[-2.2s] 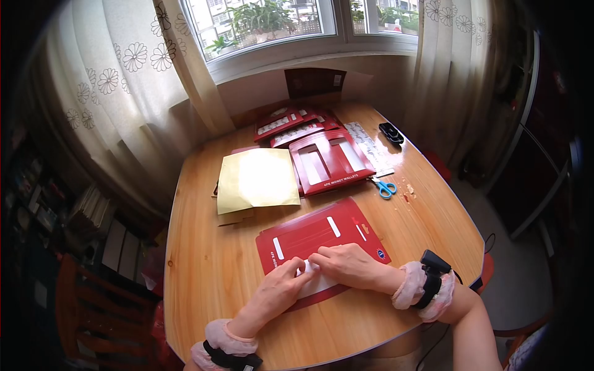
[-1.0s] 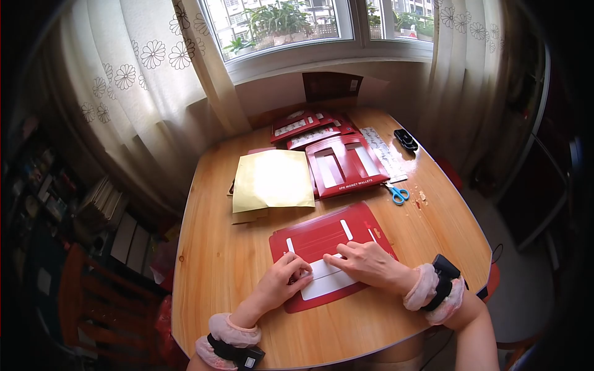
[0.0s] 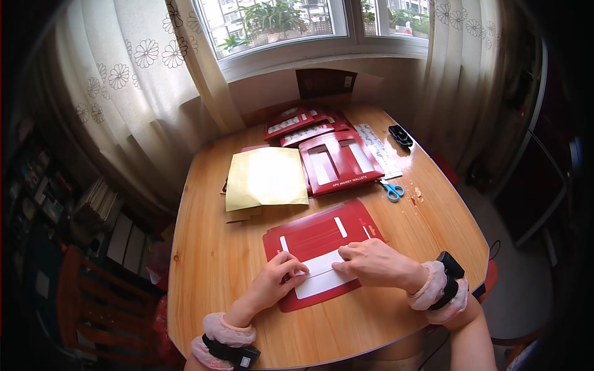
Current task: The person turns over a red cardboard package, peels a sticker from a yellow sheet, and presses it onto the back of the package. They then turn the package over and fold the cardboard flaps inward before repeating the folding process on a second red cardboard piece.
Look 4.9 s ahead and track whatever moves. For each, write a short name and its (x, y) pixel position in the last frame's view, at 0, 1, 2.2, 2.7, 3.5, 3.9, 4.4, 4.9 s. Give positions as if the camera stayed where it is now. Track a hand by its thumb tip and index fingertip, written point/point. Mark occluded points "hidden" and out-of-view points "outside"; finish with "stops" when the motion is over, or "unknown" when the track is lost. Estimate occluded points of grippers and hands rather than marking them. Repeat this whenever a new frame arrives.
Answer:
left hand: (303, 278)/(306, 273) (310, 274)/(309, 257) (311, 275)/(309, 262) (309, 276)/(304, 267) (305, 283)/(314, 275) (307, 287)/(319, 278) (312, 284)/(312, 273) (307, 281)/(296, 267)
right hand: (351, 268)/(340, 266) (354, 262)/(348, 264) (342, 262)/(340, 253) (343, 266)/(340, 255) (346, 272)/(333, 269) (348, 278)/(334, 274) (338, 278)/(317, 276) (341, 278)/(320, 273)

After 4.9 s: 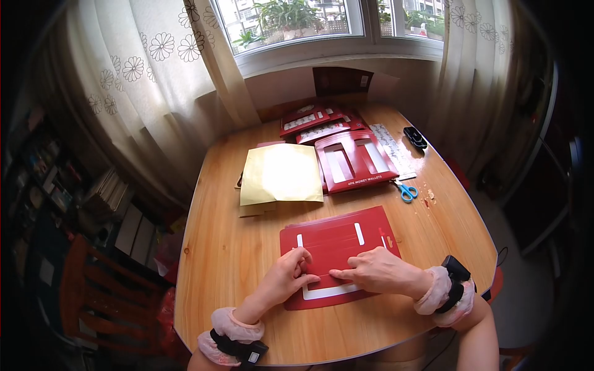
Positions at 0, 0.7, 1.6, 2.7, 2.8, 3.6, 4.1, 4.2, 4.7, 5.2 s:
flat red cardboard package with cut-out flaps: (338, 256) (338, 256) (344, 271) (343, 206) (340, 205) (320, 223) (319, 233) (319, 235) (322, 246) (329, 256)
left hand: (319, 278)/(309, 264) (317, 278)/(307, 269) (318, 302)/(309, 292) (270, 240)/(251, 224) (275, 240)/(263, 225) (272, 240)/(266, 227) (276, 243)/(271, 230) (275, 244)/(270, 230) (276, 241)/(263, 226) (284, 247)/(274, 229)
right hand: (354, 276)/(332, 271) (376, 274)/(368, 269) (356, 254)/(363, 221) (383, 203)/(385, 201) (381, 205)/(383, 203) (376, 218)/(388, 196) (366, 231)/(374, 209) (368, 229)/(374, 210) (344, 279)/(341, 267) (344, 278)/(336, 273)

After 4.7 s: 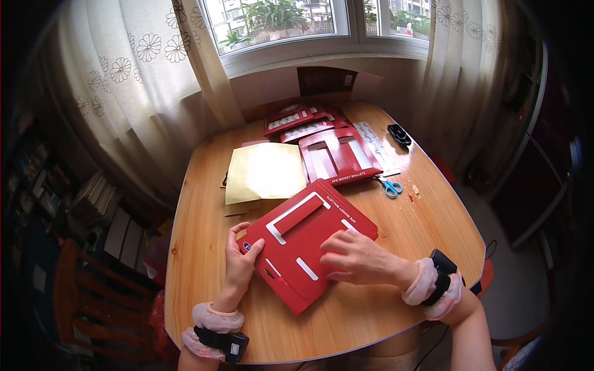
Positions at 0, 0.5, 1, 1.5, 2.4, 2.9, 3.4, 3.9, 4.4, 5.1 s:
flat red cardboard package with cut-out flaps: (307, 243) (315, 253) (301, 248) (300, 250) (304, 252) (304, 251) (303, 253) (302, 253) (309, 256) (298, 250)
left hand: (262, 239)/(249, 224) (270, 245)/(259, 227) (254, 238)/(247, 226) (252, 238)/(247, 227) (255, 239)/(253, 230) (254, 237)/(254, 230) (254, 239)/(259, 238) (255, 241)/(262, 241) (264, 248)/(267, 245) (254, 242)/(254, 242)
right hand: (331, 275)/(328, 263) (330, 274)/(323, 268) (348, 228)/(351, 217) (355, 225)/(351, 221) (358, 223)/(350, 219) (369, 210)/(358, 211) (363, 216)/(352, 214) (365, 213)/(352, 213) (362, 215)/(354, 213) (352, 237)/(351, 228)

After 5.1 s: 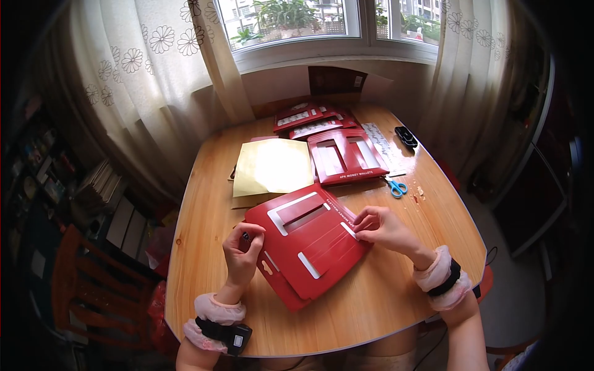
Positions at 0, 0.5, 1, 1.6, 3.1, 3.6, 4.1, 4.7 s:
flat red cardboard package with cut-out flaps: (304, 243) (299, 238) (305, 231) (304, 235) (319, 219) (324, 220) (318, 212) (316, 242)
left hand: (261, 233)/(261, 232) (257, 234)/(258, 233) (260, 235)/(261, 235) (261, 234)/(264, 234) (298, 255)/(305, 248) (310, 271)/(315, 262) (287, 253)/(297, 255) (294, 260)/(294, 250)
right hand: (358, 232)/(357, 224) (337, 274)/(339, 231) (324, 276)/(325, 234) (325, 275)/(320, 249) (328, 262)/(320, 246) (322, 260)/(325, 231) (354, 230)/(346, 221) (345, 246)/(342, 243)

